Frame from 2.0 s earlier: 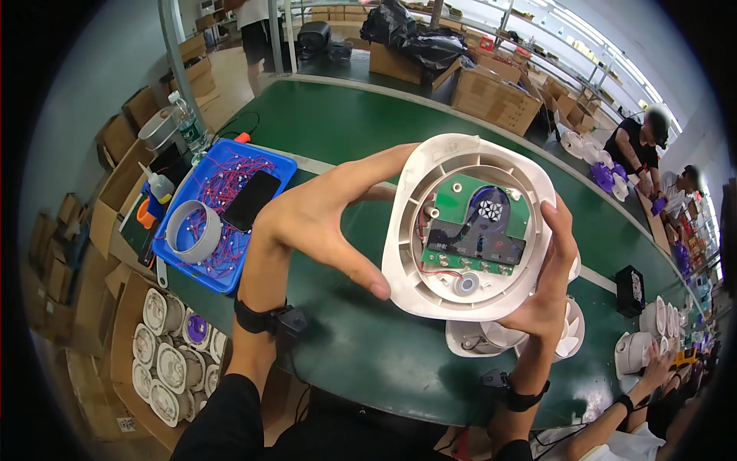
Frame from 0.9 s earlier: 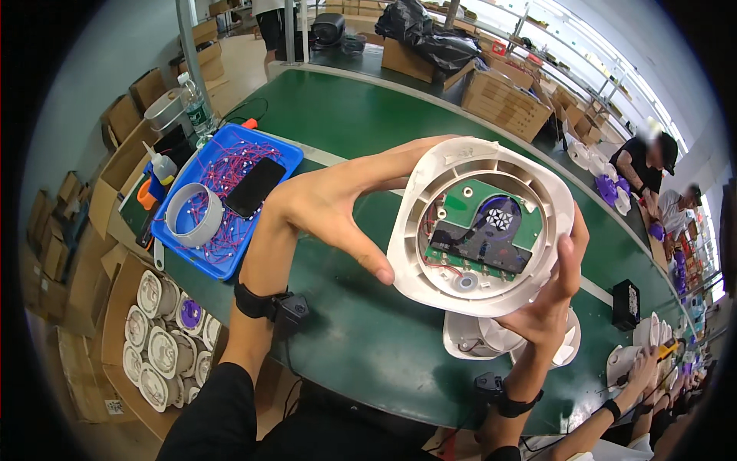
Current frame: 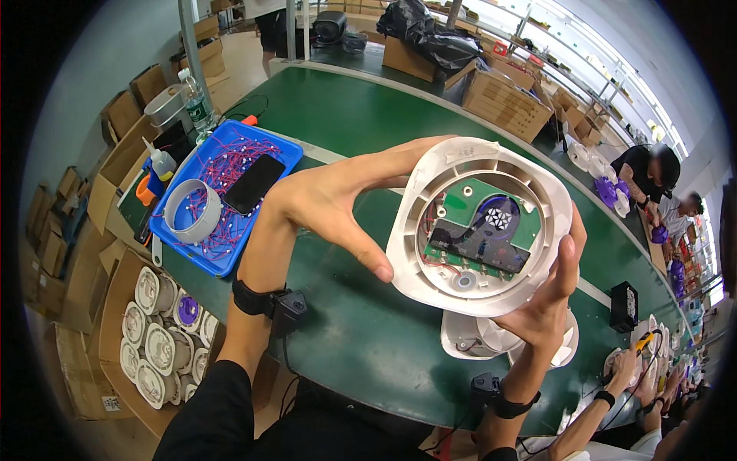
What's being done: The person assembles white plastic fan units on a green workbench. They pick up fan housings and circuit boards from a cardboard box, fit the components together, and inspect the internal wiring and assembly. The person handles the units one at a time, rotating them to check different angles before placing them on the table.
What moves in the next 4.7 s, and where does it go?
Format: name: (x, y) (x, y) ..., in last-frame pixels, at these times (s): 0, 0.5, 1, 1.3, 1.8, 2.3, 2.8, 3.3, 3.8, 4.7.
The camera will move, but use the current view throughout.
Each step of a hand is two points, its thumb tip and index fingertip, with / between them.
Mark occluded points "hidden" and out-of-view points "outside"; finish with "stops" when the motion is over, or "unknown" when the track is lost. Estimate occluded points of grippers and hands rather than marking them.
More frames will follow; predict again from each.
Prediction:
white fan unit with green circuit board: (479, 226) (477, 227) (475, 234) (467, 235) (464, 232) (468, 227) (485, 214) (500, 214) (483, 234) (476, 192)
left hand: (378, 290)/(454, 153) (377, 287)/(451, 153) (371, 285)/(446, 155) (364, 277)/(438, 159) (356, 279)/(430, 154) (376, 263)/(433, 147) (406, 244)/(443, 130) (416, 267)/(475, 133) (432, 259)/(503, 159) (443, 166)/(418, 91)
right hand: (461, 295)/(570, 233) (460, 294)/(573, 231) (459, 295)/(590, 219) (456, 297)/(582, 207) (452, 290)/(579, 206) (456, 307)/(582, 186) (474, 300)/(603, 204) (561, 295)/(594, 199) (561, 232)/(538, 191) (470, 284)/(558, 188)

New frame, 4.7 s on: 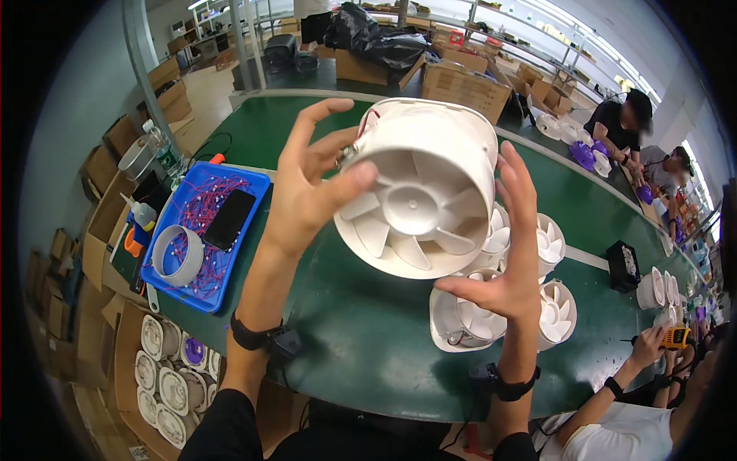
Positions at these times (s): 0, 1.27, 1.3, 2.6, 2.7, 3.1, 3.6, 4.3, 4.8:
white fan unit with green circuit board: (417, 189) (425, 198) (417, 196) (399, 221) (400, 220) (404, 222) (401, 222) (464, 240) (456, 238)
left hand: (375, 172)/(348, 104) (381, 261)/(384, 171) (379, 266)/(389, 168) (387, 243)/(383, 186) (390, 240)/(391, 177) (413, 237)/(409, 177) (415, 242)/(417, 188) (477, 257)/(480, 205) (368, 273)/(373, 252)
right hand: (435, 280)/(502, 165) (416, 262)/(489, 162) (408, 265)/(492, 161) (451, 254)/(454, 220) (452, 261)/(454, 224) (446, 264)/(454, 222) (433, 277)/(457, 241) (507, 289)/(511, 255) (559, 345)/(549, 335)

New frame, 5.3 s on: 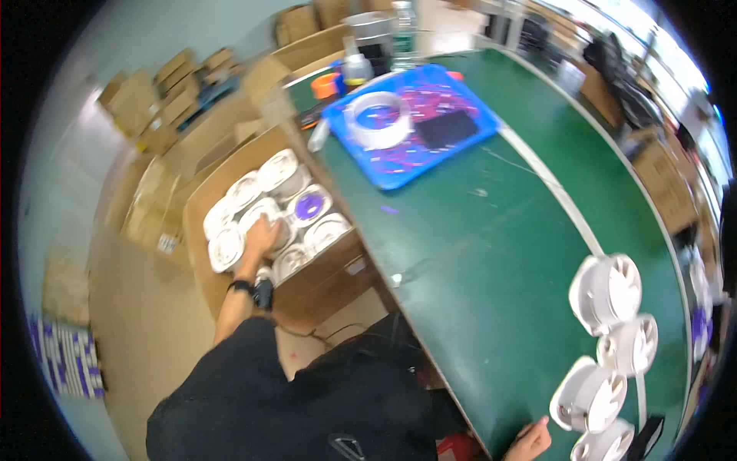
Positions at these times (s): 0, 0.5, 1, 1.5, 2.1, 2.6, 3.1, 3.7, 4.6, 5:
white fan housing with red wires: (266, 225) (262, 224) (433, 217) (560, 213) (567, 224) (573, 226) (556, 220) (567, 240) (581, 256) (566, 254)
left hand: (281, 221)/(263, 215) (238, 201)/(234, 197) (386, 150)/(397, 151) (530, 180)/(534, 191) (552, 188)/(561, 185) (561, 188)/(566, 184) (537, 170)/(552, 176) (542, 252)/(563, 179) (552, 230)/(568, 187) (545, 230)/(565, 214)
right hand: (534, 416)/(523, 427) (516, 410)/(505, 416) (479, 360)/(534, 317) (535, 239)/(586, 234) (568, 251)/(585, 248) (584, 258)/(590, 247) (552, 243)/(578, 229) (591, 257)/(577, 233) (608, 278)/(581, 247) (589, 265)/(564, 249)

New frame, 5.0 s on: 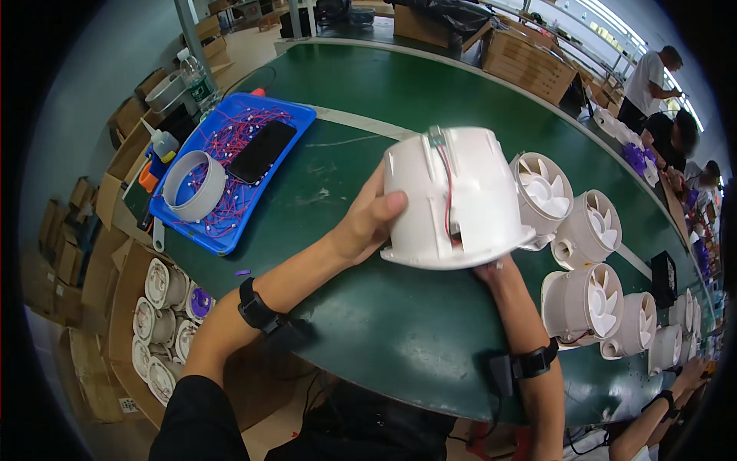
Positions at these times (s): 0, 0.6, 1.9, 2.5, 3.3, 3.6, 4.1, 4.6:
white fan housing with red wires: (453, 198) (432, 173) (463, 181) (459, 189) (437, 170) (435, 173) (434, 171) (451, 170)
left hand: (401, 193)/(426, 157) (424, 184)/(388, 118) (420, 187)/(409, 131) (422, 261)/(414, 117) (384, 143)/(420, 169) (387, 147)/(417, 172) (385, 146)/(417, 159) (403, 204)/(401, 137)
right hand: (489, 191)/(452, 191) (493, 210)/(483, 162) (522, 191)/(483, 167) (521, 192)/(475, 172) (492, 195)/(482, 160) (492, 192)/(479, 162) (495, 188)/(478, 162) (545, 195)/(535, 177)

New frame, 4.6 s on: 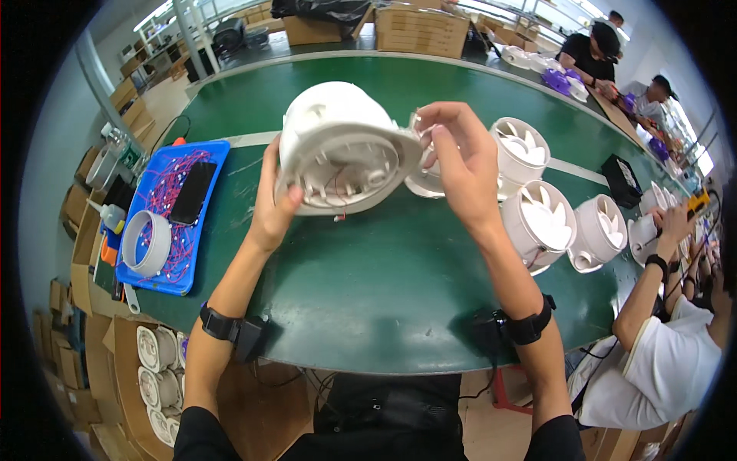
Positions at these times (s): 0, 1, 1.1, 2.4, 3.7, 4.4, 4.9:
white fan housing with red wires: (343, 150) (458, 248) (460, 247) hidden (442, 238) (459, 222) (459, 222)
white fan housing with red wires: (164, 426) (164, 426) (164, 426) (191, 433) (288, 186) (311, 195) (297, 191)
left hand: (305, 194)/(295, 138) (426, 275)/(449, 234) (425, 283)/(446, 242) (212, 444)/(170, 414) (252, 175)/(312, 154) (296, 219)/(296, 155) (238, 185)/(309, 163)
right hand: (434, 136)/(419, 124) (487, 200)/(472, 191) (486, 204)/(470, 192) unknown

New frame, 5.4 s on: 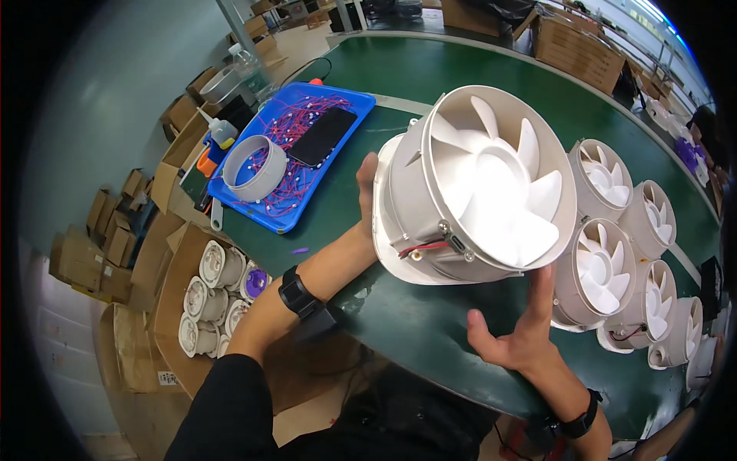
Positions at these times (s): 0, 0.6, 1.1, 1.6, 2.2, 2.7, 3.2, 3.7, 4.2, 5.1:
white fan housing with red wires: (474, 187) (500, 203) (483, 210) (470, 217) (457, 228) (480, 218) (476, 207) (474, 169) (470, 233) (460, 227)
left hand: (359, 148)/(442, 143) (465, 286)/(433, 140) (398, 166)/(446, 127) (420, 152)/(451, 153) (393, 161)/(438, 154) (424, 231)/(458, 142) (431, 156)/(453, 150) (392, 131)/(444, 139) (444, 221)/(460, 143) (378, 150)/(451, 153)
right hand: (476, 310)/(542, 249) (502, 285)/(512, 219) (483, 289)/(504, 228) (467, 282)/(547, 210) (474, 291)/(509, 245) (507, 257)/(513, 224) (523, 236)/(499, 247) (512, 266)/(527, 203) (493, 276)/(530, 202) (525, 290)/(497, 216)

